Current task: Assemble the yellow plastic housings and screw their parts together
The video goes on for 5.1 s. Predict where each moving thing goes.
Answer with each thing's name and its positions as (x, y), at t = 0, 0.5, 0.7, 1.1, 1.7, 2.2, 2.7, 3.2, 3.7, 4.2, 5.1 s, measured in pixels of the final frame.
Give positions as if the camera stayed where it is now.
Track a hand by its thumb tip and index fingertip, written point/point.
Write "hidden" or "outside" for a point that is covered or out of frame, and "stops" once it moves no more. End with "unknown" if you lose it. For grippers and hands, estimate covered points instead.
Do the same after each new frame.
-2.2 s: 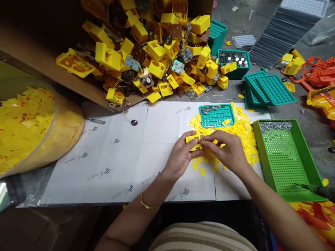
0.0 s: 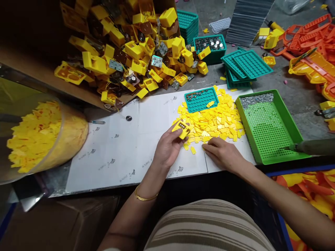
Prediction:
yellow plastic housing: (182, 130) (201, 146) (207, 147) (213, 147) (209, 147) (230, 150) (238, 153) (237, 149) (239, 149) (238, 149) (239, 154)
grey electric screwdriver: (317, 147) (317, 147) (317, 147) (317, 147) (317, 147) outside outside outside outside outside hidden
small yellow battery cover: hidden (216, 165) (219, 153) (214, 146) (211, 146) (232, 149) (241, 152) (239, 148) (242, 148) (241, 148) hidden
left hand: (184, 129)/(183, 121) (197, 141)/(201, 137) (203, 143)/(206, 138) (208, 143)/(212, 139) (206, 140)/(209, 139) (235, 146)/(232, 145) (245, 149)/(240, 148) (240, 145)/(239, 144) (245, 144)/(243, 144) (245, 145)/(243, 144) (249, 149)/(246, 151)
right hand: (208, 150)/(204, 148) (220, 171)/(215, 171) (222, 155)/(220, 156) (213, 149)/(215, 149) unknown

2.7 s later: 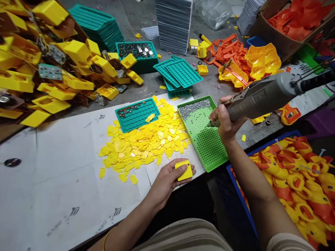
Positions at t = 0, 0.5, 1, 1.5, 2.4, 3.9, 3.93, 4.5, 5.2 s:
yellow housing with wired circuit board and speaker: hidden hidden hidden hidden hidden outside outside (99, 178) (122, 192)
grey electric screwdriver: (264, 98) (258, 98) (254, 158) (249, 147) hidden hidden hidden (223, 162) (223, 162)
left hand: (188, 165)/(187, 162) (184, 161)/(186, 159) (187, 161)/(188, 158) (187, 161)/(188, 158) (190, 165)/(190, 166) outside outside (90, 190)/(96, 176) (109, 195)/(119, 183)
right hand: (220, 104)/(223, 102) (215, 107)/(217, 101) (210, 174)/(207, 156) (205, 163)/(204, 148) unknown

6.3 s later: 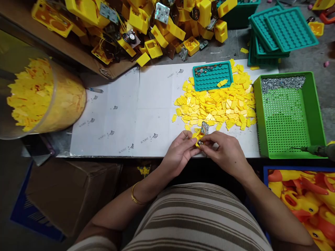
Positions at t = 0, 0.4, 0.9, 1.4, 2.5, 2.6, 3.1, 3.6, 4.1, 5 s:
yellow housing with wired circuit board and speaker: (198, 138) (198, 141) (203, 146) (203, 146) (202, 160) (202, 162) (205, 147) (202, 142) (203, 143) (204, 146)
left hand: (198, 139)/(191, 139) (203, 146)/(189, 140) (208, 150)/(203, 137) (207, 145)/(201, 136) (214, 154)/(214, 156) (213, 155)/(215, 158) (210, 145)/(209, 141) (203, 139)/(204, 135) (205, 145)/(205, 137) (206, 156)/(206, 139)
right hand: (202, 146)/(200, 142) (207, 147)/(202, 146) (209, 139)/(209, 133) (217, 141)/(214, 134) (217, 144)/(216, 137) (219, 144)/(212, 128) (216, 143)/(214, 141) (212, 155)/(204, 154) (215, 157)/(202, 150) (216, 159)/(212, 158)

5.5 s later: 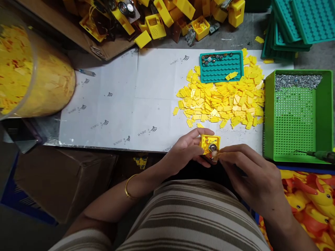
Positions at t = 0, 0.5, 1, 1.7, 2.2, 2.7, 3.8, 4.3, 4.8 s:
yellow housing with wired circuit board and speaker: (210, 145) (210, 146) (207, 143) (207, 143) (206, 142) (228, 144) (249, 143) stops
grey electric screwdriver: (326, 156) (326, 156) (326, 156) (326, 156) (326, 156) hidden outside hidden outside
left hand: (209, 150)/(213, 136) (210, 151)/(213, 140) (205, 151)/(211, 136) (211, 151)/(213, 139) (211, 146)/(211, 136) (234, 144)/(231, 135) (259, 142)/(248, 137) (253, 142)/(249, 137) (255, 143)/(254, 138)
right hand: (227, 162)/(217, 161) (222, 168)/(210, 162) (219, 168)/(206, 159) (214, 149)/(211, 150) (213, 149)/(208, 145) outside outside outside outside

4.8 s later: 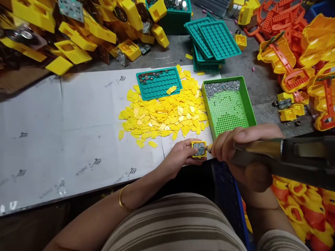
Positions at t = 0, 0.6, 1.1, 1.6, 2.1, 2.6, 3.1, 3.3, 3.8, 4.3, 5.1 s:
yellow housing with wired circuit board and speaker: (198, 149) (198, 150) (185, 154) (170, 168) (142, 160) (140, 154) (140, 151) (140, 150) (139, 150) (132, 127) (141, 131)
grey electric screwdriver: (288, 155) (294, 158) (317, 137) (277, 147) stops
left hand: (202, 149)/(204, 143) (203, 150)/(206, 147) (181, 141)/(192, 144) (168, 174)/(177, 152) (139, 167)/(152, 145) (137, 158)/(150, 140) (137, 155)/(149, 138) (138, 154)/(148, 137) (138, 153)/(148, 135) (128, 132)/(136, 117) (139, 130)/(142, 119)
right hand: (247, 167)/(237, 139) (224, 158)/(217, 153) (297, 142)/(288, 126) unknown

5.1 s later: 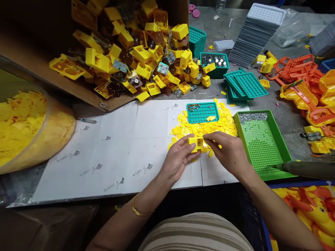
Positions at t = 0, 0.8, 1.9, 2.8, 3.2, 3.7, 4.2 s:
yellow housing with wired circuit board and speaker: (195, 144) (192, 141) (192, 144) (197, 150) (192, 152) (191, 151) (179, 151)
left hand: (197, 144)/(195, 135) (192, 141)/(192, 133) (197, 143)/(195, 136) (202, 156)/(203, 144) (192, 150)/(195, 143) (193, 153)/(191, 142) (182, 153)/(181, 142)
right hand: (205, 140)/(202, 141) (212, 107)/(209, 109) (199, 143)/(201, 146) (202, 157)/(200, 147) (197, 150)/(191, 145) (198, 157)/(191, 140) (196, 161)/(196, 162)

